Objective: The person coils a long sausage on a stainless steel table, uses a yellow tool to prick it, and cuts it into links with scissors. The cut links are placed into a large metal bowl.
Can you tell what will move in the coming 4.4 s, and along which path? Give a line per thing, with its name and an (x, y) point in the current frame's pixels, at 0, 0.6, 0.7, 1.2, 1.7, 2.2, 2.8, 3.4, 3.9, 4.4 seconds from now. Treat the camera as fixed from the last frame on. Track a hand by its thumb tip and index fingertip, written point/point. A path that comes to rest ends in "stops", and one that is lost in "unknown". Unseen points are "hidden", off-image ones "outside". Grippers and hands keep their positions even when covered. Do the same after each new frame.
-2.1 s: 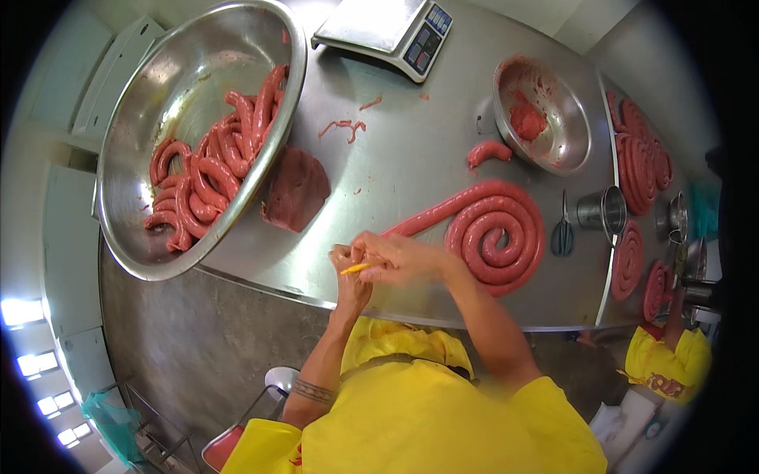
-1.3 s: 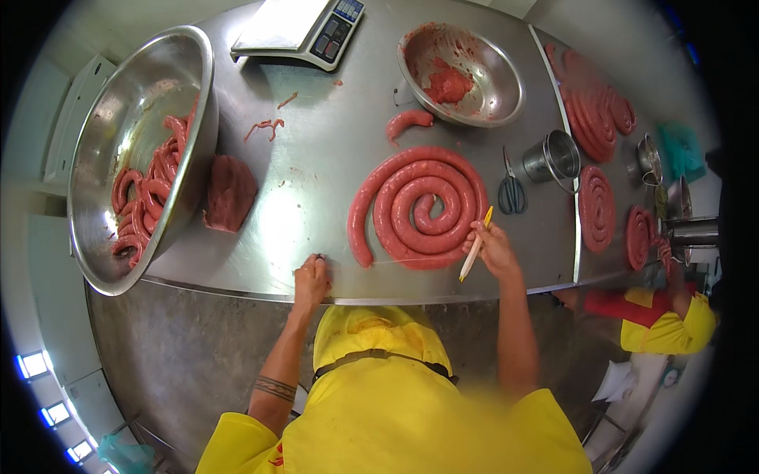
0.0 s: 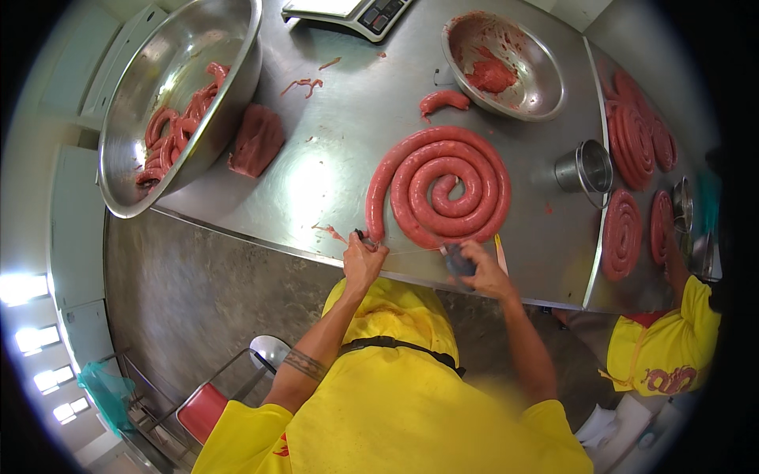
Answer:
long coiled sausage: (442, 190) (441, 190) (442, 189) (442, 189) (446, 193) (415, 193) (414, 176) (414, 186) stops
yellow twine needle: (502, 258) (502, 258) (502, 258) (502, 258) (486, 256) (476, 173) (568, 283) (324, 152) (419, 252) (317, 158)
blue-handled scissors: (457, 260) (416, 268) (414, 262) (542, 221) stops
strip of sausage casing: (333, 232) (338, 239) (337, 239) (338, 103) (347, 85) stops
left hand: (383, 245)/(367, 238) (388, 260)/(386, 268) (385, 263)/(381, 270) (338, 90)/(336, 96) (411, 168)/(405, 144) (373, 211)/(355, 208) (364, 186)/(377, 188) (329, 196)/(357, 209) (338, 197)/(350, 196) (335, 206)/(335, 203)
right hand: (453, 276)/(457, 261) (419, 280)/(435, 280) (422, 279)/(434, 275) (535, 236)/(548, 232) (486, 276)/(500, 266) (477, 178)/(475, 178) (572, 273)/(568, 275) (334, 172)/(337, 171) (448, 274)/(446, 270) (333, 187)/(324, 170)

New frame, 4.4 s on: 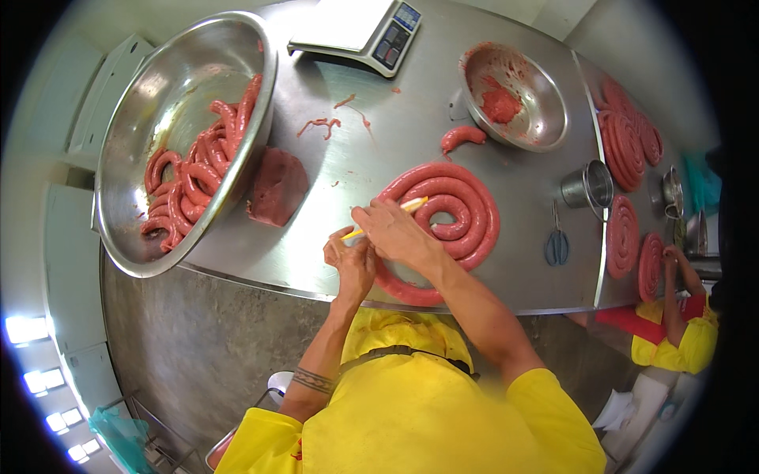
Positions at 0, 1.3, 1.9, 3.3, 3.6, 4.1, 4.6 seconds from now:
long coiled sausage: (444, 225) (429, 227) (432, 228) (398, 241) (389, 237) (409, 237) (419, 242)
yellow twine needle: (383, 220) (334, 221) (307, 238) (604, 240) (516, 239) (653, 269) (546, 282)
left hand: (368, 249)/(367, 245) (352, 240)/(355, 238) (342, 244)/(339, 237) (416, 293)/(406, 290) (409, 307)/(398, 294) (460, 292)/(456, 300) (463, 274)/(465, 273)
right hand: (370, 233)/(359, 218) (370, 238)/(363, 227) (354, 245)/(349, 237) (536, 235)/(532, 232) (469, 249)/(489, 236) (642, 270)/(638, 259) (494, 287)/(501, 275)

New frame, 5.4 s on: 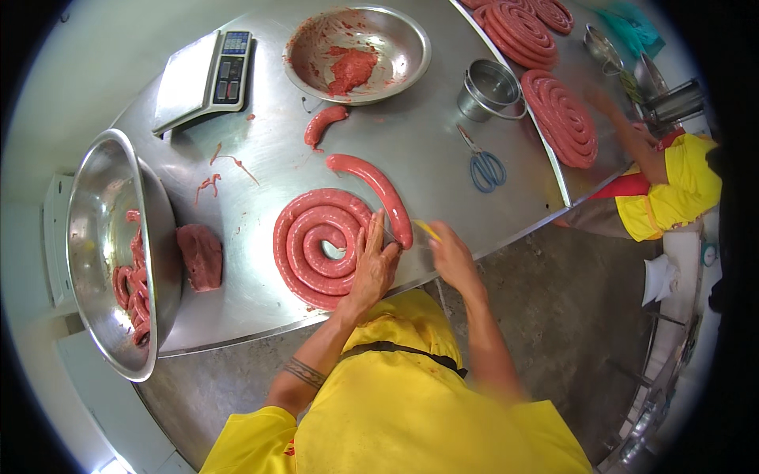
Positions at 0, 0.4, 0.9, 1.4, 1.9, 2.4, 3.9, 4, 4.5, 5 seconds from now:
long coiled sausage: (333, 242) (336, 244) (338, 242) (338, 246) (340, 244) (341, 248) (346, 218) (346, 218) (343, 219) (351, 221)
yellow twine needle: (431, 233) (579, 257) (414, 240) (437, 234) (553, 283) (579, 303) (253, 248) (268, 201) (448, 248) (386, 328)
left hand: (393, 248)/(392, 246) (398, 239)/(393, 246) (398, 252)/(394, 245) (406, 254)/(404, 258) (411, 278)/(418, 272) (387, 288)/(391, 282) (272, 266)/(300, 269) (276, 267)/(306, 272) (297, 263)/(309, 258) (314, 274)/(326, 271)
right hand: (432, 245)/(434, 228) (591, 236)/(584, 230) (415, 244)/(408, 235) (432, 246)/(426, 230) (573, 262)/(568, 264) (568, 298)/(567, 295) (257, 259)/(257, 258) (259, 186)/(256, 190) (447, 225)/(437, 223) (383, 335)/(382, 328)

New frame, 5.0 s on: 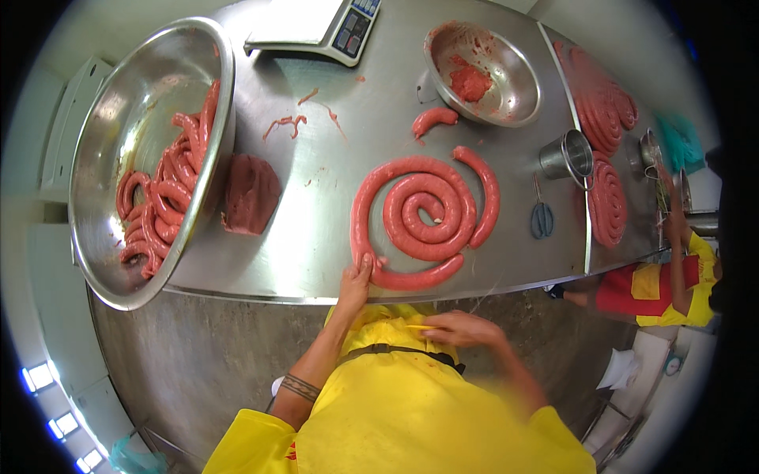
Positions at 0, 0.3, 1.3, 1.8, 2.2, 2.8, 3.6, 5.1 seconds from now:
yellow twine needle: (427, 328) (303, 221) (332, 169) (505, 234) (373, 350) (454, 211) (319, 233) (304, 268)
left hand: (370, 255)/(379, 257) (329, 241)/(353, 238) (341, 234)/(360, 244) (332, 235)/(344, 232) (351, 242)/(359, 247) (352, 244)/(360, 253) (334, 254)/(330, 245) (316, 255)/(319, 251)
right hand: (426, 334)/(420, 328) (303, 227)/(310, 234) (316, 168)/(313, 173) (490, 242)/(489, 248) (367, 353)/(371, 347) (440, 204)/(437, 209) (320, 256)/(317, 236) (319, 270)/(301, 253)

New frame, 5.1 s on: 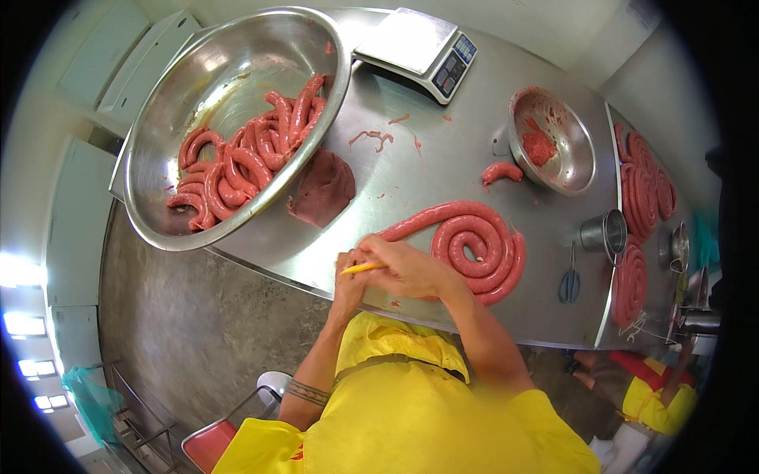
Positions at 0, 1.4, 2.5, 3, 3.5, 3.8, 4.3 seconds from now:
long coiled sausage: (468, 251) (454, 254) (451, 252) (454, 260) (453, 260) (427, 246) (416, 243)
yellow twine needle: (364, 268) (557, 280) (400, 232) (565, 216) (501, 301) (470, 198) (597, 256)
left hand: (368, 262)/(371, 260) (370, 261)/(372, 261) (349, 262)/(350, 258) (384, 282)/(385, 286) (376, 290)/(383, 294) (432, 321)/(435, 315) (457, 311)/(452, 309)
right hand: (377, 273)/(365, 253) (559, 258)/(554, 261) (407, 247)/(406, 233) (557, 199)/(545, 197) (501, 276)/(505, 270) (469, 207)/(472, 195) (612, 243)/(604, 233)

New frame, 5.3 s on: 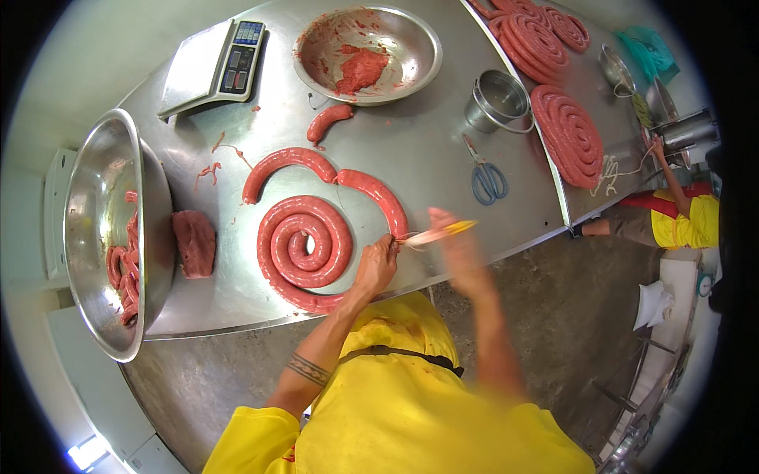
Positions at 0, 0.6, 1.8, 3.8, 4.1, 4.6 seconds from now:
long coiled sausage: (312, 237) (313, 239) (312, 239) (300, 252) (272, 246) (270, 240)
yellow twine needle: (439, 233) (373, 243) (484, 283) (402, 217) (395, 180) (368, 167)
left hand: (393, 243)/(393, 245) (383, 242)/(382, 234) (385, 229)/(390, 234) (328, 237)/(321, 226) (283, 199)/(281, 182) (286, 163)/(279, 152)
right hand: (466, 231)/(458, 222) (394, 244)/(391, 234) (474, 252)/(471, 249) (397, 236)/(412, 217) (385, 198)/(395, 172) (356, 187)/(369, 161)

